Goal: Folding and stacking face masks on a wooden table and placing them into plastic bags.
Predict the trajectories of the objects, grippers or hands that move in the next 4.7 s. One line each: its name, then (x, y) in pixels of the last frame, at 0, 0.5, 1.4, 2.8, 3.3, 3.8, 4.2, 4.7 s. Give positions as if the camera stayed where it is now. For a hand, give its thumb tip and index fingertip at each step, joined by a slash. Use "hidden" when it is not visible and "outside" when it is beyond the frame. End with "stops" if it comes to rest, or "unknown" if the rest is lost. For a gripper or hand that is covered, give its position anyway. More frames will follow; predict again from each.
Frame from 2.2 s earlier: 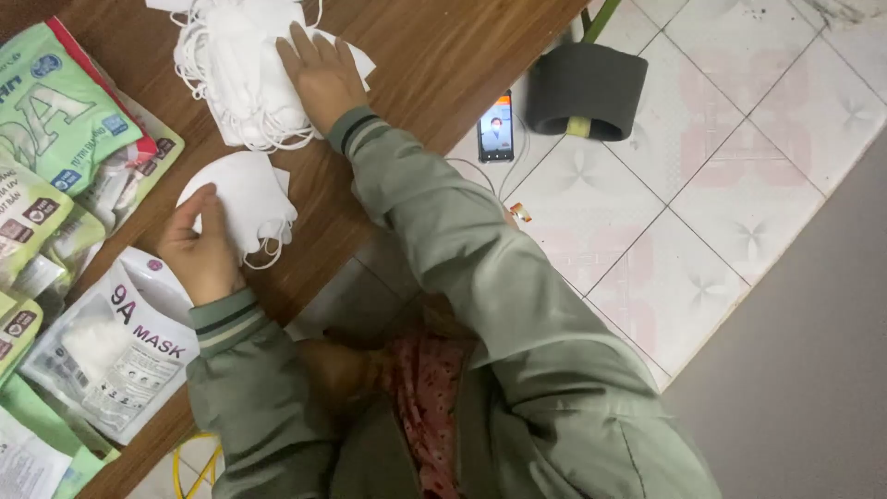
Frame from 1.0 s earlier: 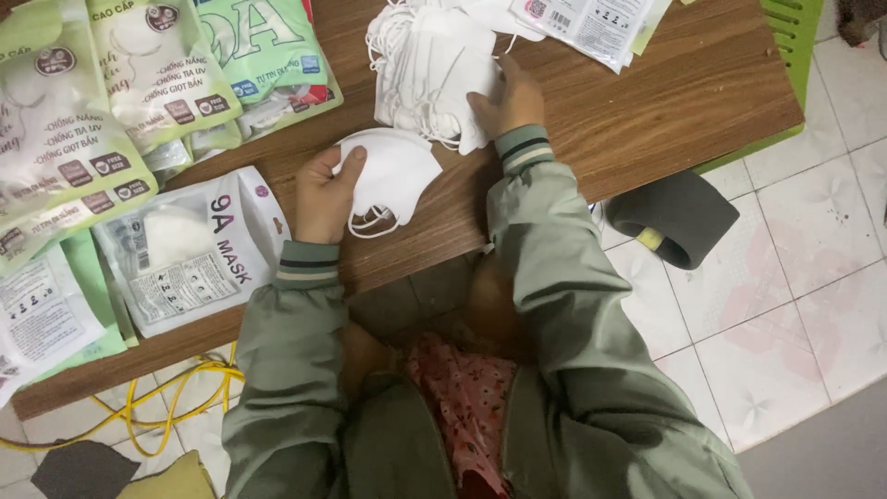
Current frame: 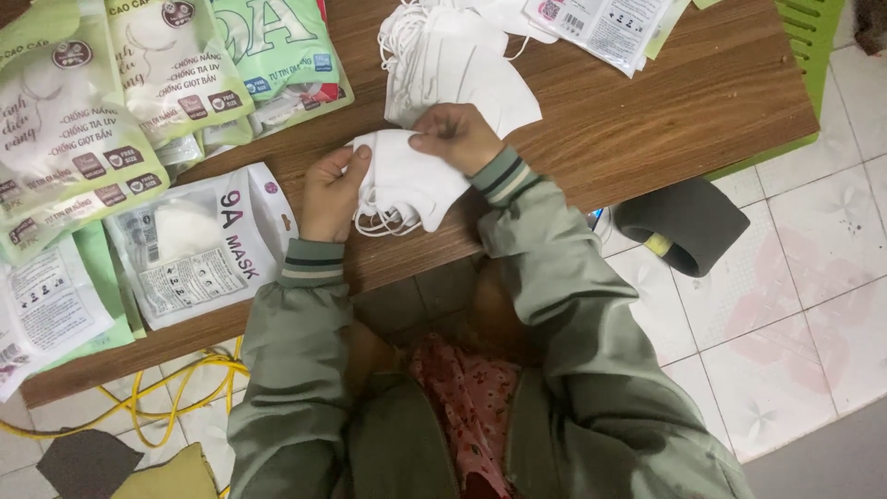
stack of white face masks: (402, 186) (404, 191) (369, 162) (367, 165) (372, 168) (394, 182) (376, 168) (381, 172)
white folded face mask: hidden hidden (465, 84) (458, 101) (429, 155) hidden hidden hidden
left hand: (367, 146)/(376, 151) (377, 156)/(382, 155) (337, 147)/(345, 153) (337, 149)/(340, 155) (349, 146)/(358, 145) (358, 151)/(375, 154) (354, 162)/(351, 170) (352, 157)/(348, 173)
right hand: (405, 144)/(411, 133) (396, 146)/(402, 131) (482, 102)/(501, 64) (475, 82)/(470, 74) (426, 126)/(426, 114) (391, 146)/(393, 139) (443, 95)/(477, 48) (444, 104)/(477, 68)

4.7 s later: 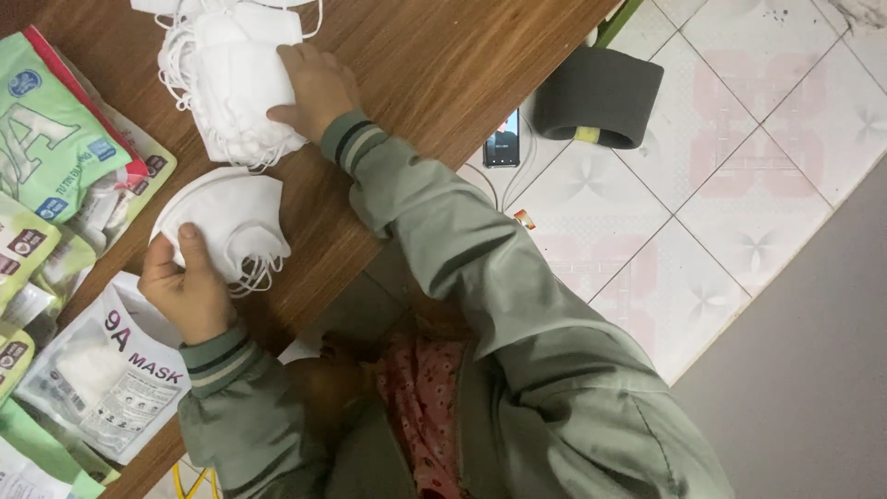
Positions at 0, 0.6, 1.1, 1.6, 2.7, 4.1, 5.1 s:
stack of white face masks: (229, 225) (226, 225) (219, 224) (224, 233) (246, 232) (235, 230) (234, 224)
white folded face mask: (254, 94) (256, 92) (246, 90) (248, 202) hidden hidden hidden
white folded face mask: hidden hidden hidden hidden (251, 93) (222, 209) hidden
left hand: (183, 228)/(193, 244) (184, 226)/(191, 222) (178, 225)/(187, 220) (179, 220)/(187, 209) (202, 225)/(207, 217) (175, 219)/(194, 218) (181, 224)/(187, 232)
right hand: (269, 115)/(280, 60) (271, 115)/(280, 47) (255, 56)/(251, 52) (223, 175)/(223, 167) (264, 109)/(276, 31) (224, 170)/(221, 168) (270, 105)/(273, 29)

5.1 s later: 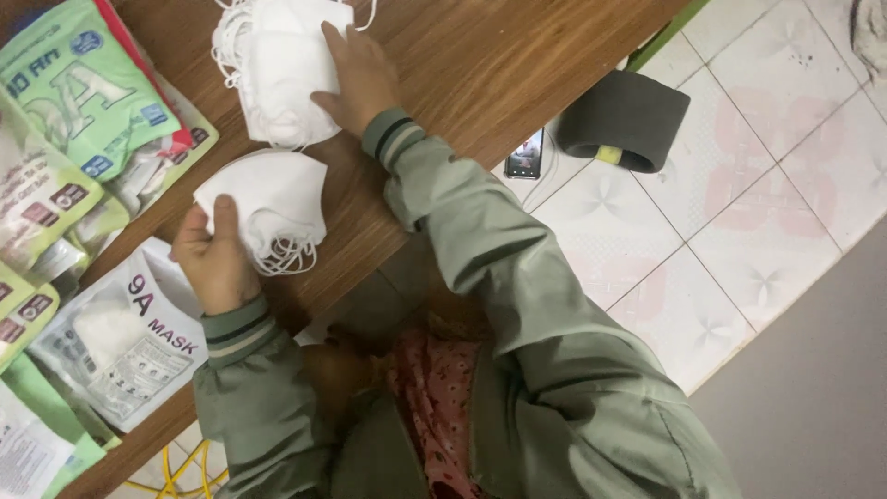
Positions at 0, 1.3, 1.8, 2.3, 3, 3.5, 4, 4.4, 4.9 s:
white folded face mask: (297, 79) (311, 90) (306, 87) (301, 89) (261, 187) hidden hidden hidden hidden
white folded face mask: hidden hidden hidden hidden hidden (297, 83) (301, 85) (262, 137) hidden
left hand: (220, 198)/(225, 206) (217, 197)/(220, 190) (215, 198)/(216, 186) (217, 199)/(219, 193) (203, 196)/(220, 194) (221, 199)/(221, 189) (223, 197)/(222, 188) (215, 194)/(219, 194) (220, 197)/(214, 188)
right hand: (313, 95)/(326, 23) (333, 72)/(328, 40) (335, 73)/(337, 56) (353, 73)/(336, 72) (265, 161)/(264, 144) (310, 99)/(323, 33) (325, 79)/(314, 42) (276, 104)/(270, 102) (272, 160)/(251, 128)

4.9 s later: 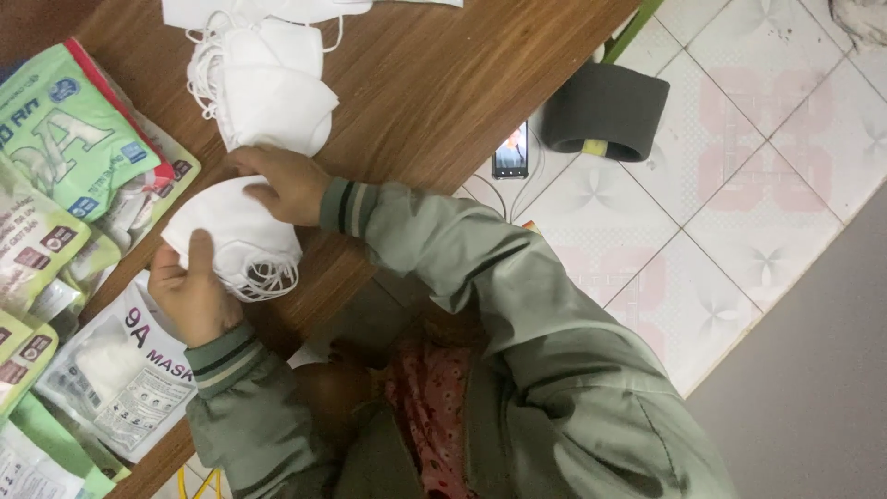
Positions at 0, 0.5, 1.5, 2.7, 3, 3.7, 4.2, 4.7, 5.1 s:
stack of white face masks: (238, 236) (227, 254) (226, 242) (261, 244) (235, 233) (200, 239) (212, 238) (207, 239) (202, 241)
left hand: (197, 232)/(191, 223) (151, 241)/(178, 235) (112, 254)/(177, 237) (258, 255)/(196, 202) (205, 229)/(202, 220) (157, 239)/(161, 217) (169, 239)/(174, 218) (170, 240)/(175, 215) (163, 241)/(168, 213)
right hand: (248, 190)/(225, 162) (233, 224)/(238, 228) (237, 245)/(245, 216) (281, 245)/(255, 211) (231, 202)/(220, 145) (237, 204)/(210, 164) (257, 206)/(246, 186) (241, 200)/(219, 179) (222, 218)/(194, 159)

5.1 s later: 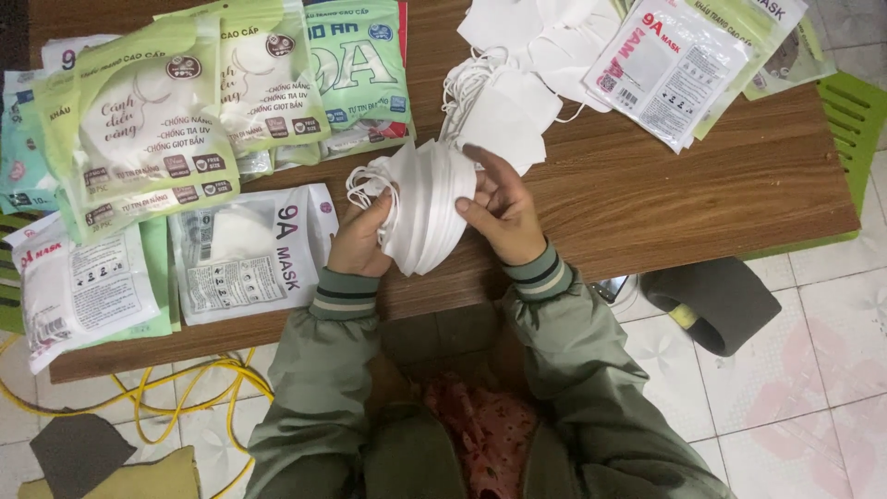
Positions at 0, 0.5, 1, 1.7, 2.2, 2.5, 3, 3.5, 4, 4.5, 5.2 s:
stack of white face masks: (419, 205) (419, 205) (419, 206) (421, 206) (421, 207) (422, 206) (423, 207) (428, 207) (445, 175) (425, 196) (425, 202)
left hand: (391, 186)/(403, 169) (393, 189)/(406, 171) (396, 188)/(409, 170) (395, 186)/(410, 170) (396, 185)/(410, 170) (398, 187)/(411, 173) (400, 190)/(412, 174) (408, 193)/(412, 176) (318, 175)/(380, 159) (428, 212)/(388, 156) (437, 203)/(406, 153)
right hand: (455, 201)/(465, 149) (462, 210)/(462, 178) (457, 210)/(456, 175) (463, 210)/(460, 180) (453, 206)/(464, 155) (461, 199)/(455, 171) (459, 200)/(455, 169) (460, 195)/(470, 149) (476, 180)/(504, 134) (442, 224)/(448, 162) (418, 225)/(445, 159)

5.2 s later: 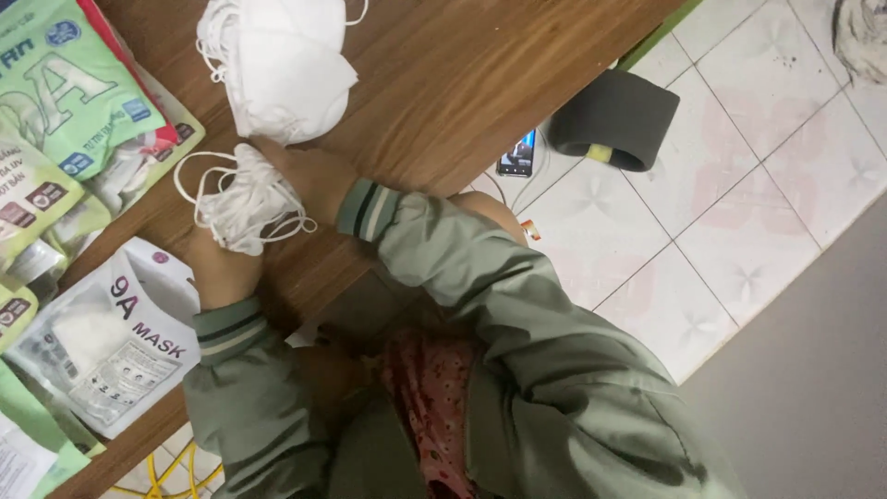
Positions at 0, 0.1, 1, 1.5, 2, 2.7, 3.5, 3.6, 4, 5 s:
stack of white face masks: (249, 200) (248, 200) (150, 197) (136, 200) (123, 205) (108, 202) (239, 163) (247, 151) (280, 89) (265, 185)
clear mask bag with red print: hidden hidden outside outside outside (128, 155) (331, 133) (310, 212) (239, 204) (200, 194)
left hand: (251, 198)/(182, 162) (246, 201)/(180, 168) (191, 216)/(166, 190) (186, 220)/(145, 193) (177, 217)/(158, 206) (165, 207)/(159, 199) (267, 193)/(161, 170) (240, 230)/(202, 219) (340, 207)/(309, 187) (275, 179)/(271, 169)
right hand: (262, 225)/(249, 138) (259, 219)/(242, 138) outside outside outside (236, 254)/(230, 237) (255, 152)/(248, 136) (258, 143)/(252, 118) (288, 84)/(281, 58) (257, 184)/(248, 138)

